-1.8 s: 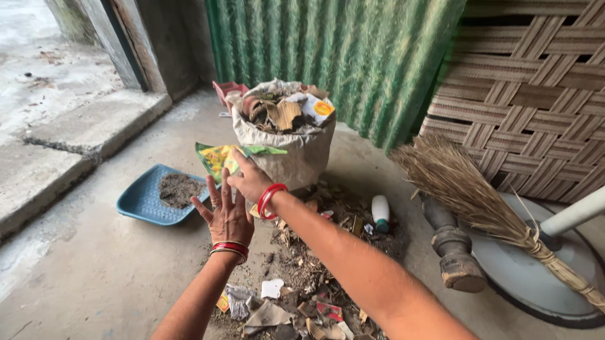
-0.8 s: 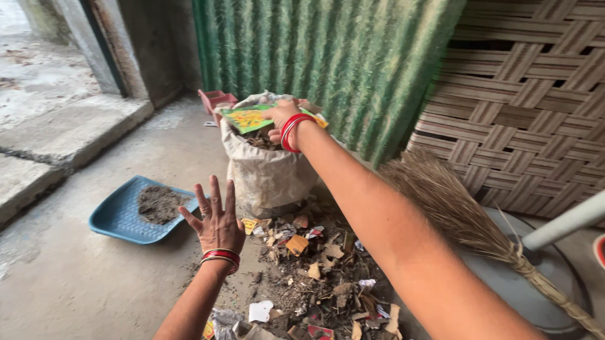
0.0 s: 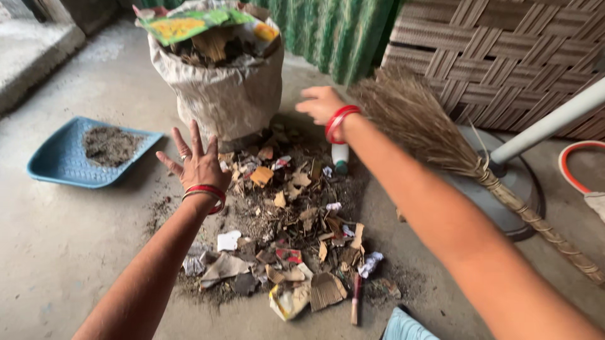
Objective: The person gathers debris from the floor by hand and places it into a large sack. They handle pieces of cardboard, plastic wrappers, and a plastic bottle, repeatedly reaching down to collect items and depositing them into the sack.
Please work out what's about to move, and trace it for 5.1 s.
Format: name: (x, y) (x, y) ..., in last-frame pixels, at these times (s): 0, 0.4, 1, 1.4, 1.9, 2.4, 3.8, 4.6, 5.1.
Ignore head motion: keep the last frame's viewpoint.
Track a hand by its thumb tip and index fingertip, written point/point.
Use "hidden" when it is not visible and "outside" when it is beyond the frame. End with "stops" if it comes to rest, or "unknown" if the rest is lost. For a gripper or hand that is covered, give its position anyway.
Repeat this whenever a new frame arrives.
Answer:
white plastic bottle with teal cap: (339, 155) (339, 155) (336, 152) (329, 142) (318, 47) (207, 18) (196, 25) (194, 9) (167, 2)
left hand: (225, 171)/(216, 135) (247, 174)/(238, 152) (249, 186)/(244, 161) (221, 185)/(209, 164) (209, 163)/(177, 132) (202, 163)/(172, 134) (173, 71)/(142, 47) (174, 72)/(148, 53) (171, 72)/(143, 51)
right hand: (299, 107)/(303, 94) (343, 135)/(343, 127) (327, 175)/(326, 166) (338, 143)/(338, 134) (349, 52)/(346, 27) outside (212, 31)/(207, 4) (204, 13)/(203, 6) (200, 26)/(197, 20)

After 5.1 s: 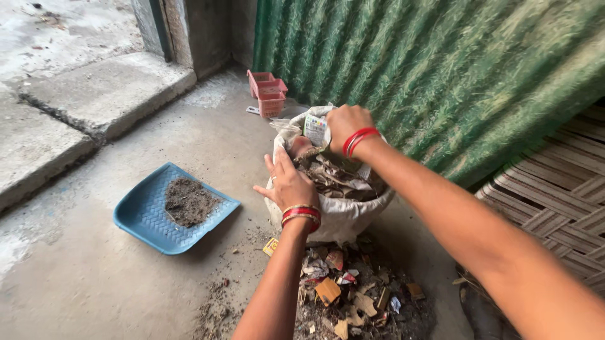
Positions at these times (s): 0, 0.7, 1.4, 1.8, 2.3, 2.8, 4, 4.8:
white plastic bottle with teal cap: (333, 128) (308, 129) hidden hidden (342, 111) (358, 164) (402, 158) (379, 123)
right hand: (339, 138)/(337, 130) (323, 133)/(322, 107) (329, 127)/(321, 116) (330, 130)/(322, 122) (348, 116)/(349, 97) (371, 166)/(360, 145) (416, 162)/(412, 141) (381, 132)/(383, 117)

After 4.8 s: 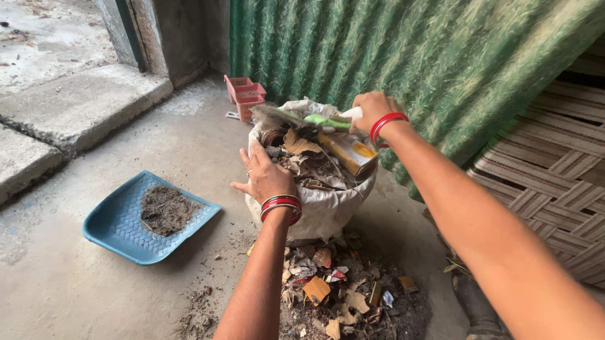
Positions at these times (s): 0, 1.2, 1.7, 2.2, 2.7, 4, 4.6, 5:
white plastic bottle with teal cap: (352, 115) (305, 125) (303, 129) (380, 164) (399, 280) (408, 272) stops
left hand: (271, 166)/(255, 141) (272, 165)/(252, 140) (276, 162)/(273, 133) (268, 159)/(262, 120) (279, 218)/(251, 196) (284, 322)/(272, 293) outside/(246, 313) outside/(233, 325)
right hand: (355, 124)/(356, 108) (315, 132)/(305, 113) (315, 136)/(306, 116) (401, 188)/(406, 161) (420, 297)/(423, 277) outside outside outside/(325, 339)

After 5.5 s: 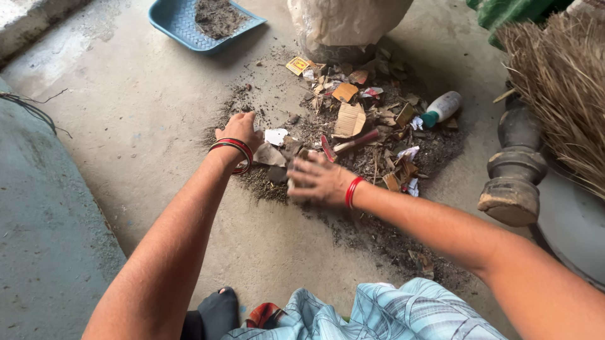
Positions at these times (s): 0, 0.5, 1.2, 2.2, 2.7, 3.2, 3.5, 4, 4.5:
bunch of corrugated cardboard scraps: (349, 120) (343, 122) (335, 125) (325, 125) (315, 123) (314, 124) (325, 119) (341, 82) (356, 76)
white, yellow and grey plastic pouch: (297, 189) (318, 128) (295, 172) stops
left hand: (261, 133)/(253, 112) (262, 174)/(254, 120) (291, 152)/(282, 106) (283, 156)/(289, 113) (294, 117)/(294, 101) (297, 123)/(299, 113) (297, 112)/(303, 96) (286, 87)/(300, 53) (321, 84)/(312, 30)
right hand: (321, 185)/(287, 192) (329, 129)/(321, 114) (334, 150)/(342, 108) (326, 175)/(321, 119) (329, 155)/(307, 129) (324, 153)/(314, 137) (330, 148)/(323, 131) (341, 116)/(337, 96) (346, 106)/(347, 86)

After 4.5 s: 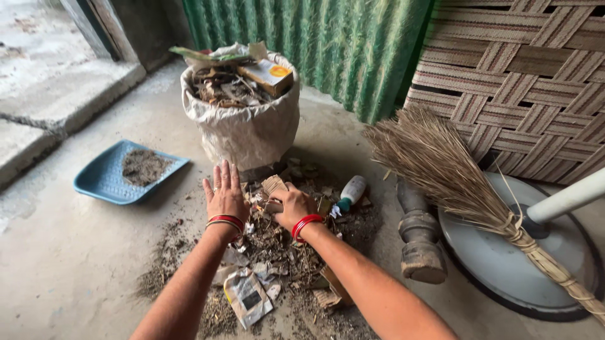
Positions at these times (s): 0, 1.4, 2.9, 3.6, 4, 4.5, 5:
bunch of corrugated cardboard scraps: (275, 190) (263, 74) (249, 65) (232, 74) (245, 77) (240, 78) (242, 81)
left hand: (251, 202)/(231, 164) (233, 138)/(234, 96) (228, 134)/(233, 99) (228, 129)/(235, 102) stops
right hand: (275, 215)/(271, 199) (264, 106)/(261, 88) (244, 92)/(248, 68) (244, 112)/(230, 90) (252, 109)/(248, 100) (252, 112)/(240, 99) (247, 73)/(260, 38)

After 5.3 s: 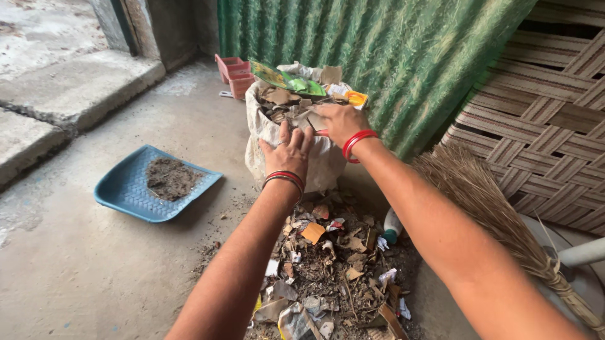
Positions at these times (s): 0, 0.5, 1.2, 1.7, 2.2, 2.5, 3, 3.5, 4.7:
bunch of corrugated cardboard scraps: (310, 120) (306, 117) (312, 109) (324, 108) (321, 111) (324, 114) (322, 109) (322, 109) hidden
left hand: (300, 153)/(310, 126) (300, 156)/(310, 127) (300, 151)/(306, 131) (302, 146)/(308, 131) (301, 149)/(309, 132) (302, 157)/(309, 134) (307, 158)/(311, 118) (321, 196)/(317, 141) (271, 261)/(258, 210)
right hand: (323, 118)/(314, 108) (322, 130)/(319, 121) (327, 145)/(320, 130) (325, 147)/(318, 129) (337, 153)/(324, 121) (332, 153)/(327, 119) (330, 154)/(326, 119) (352, 191)/(342, 157) (397, 268)/(394, 263)

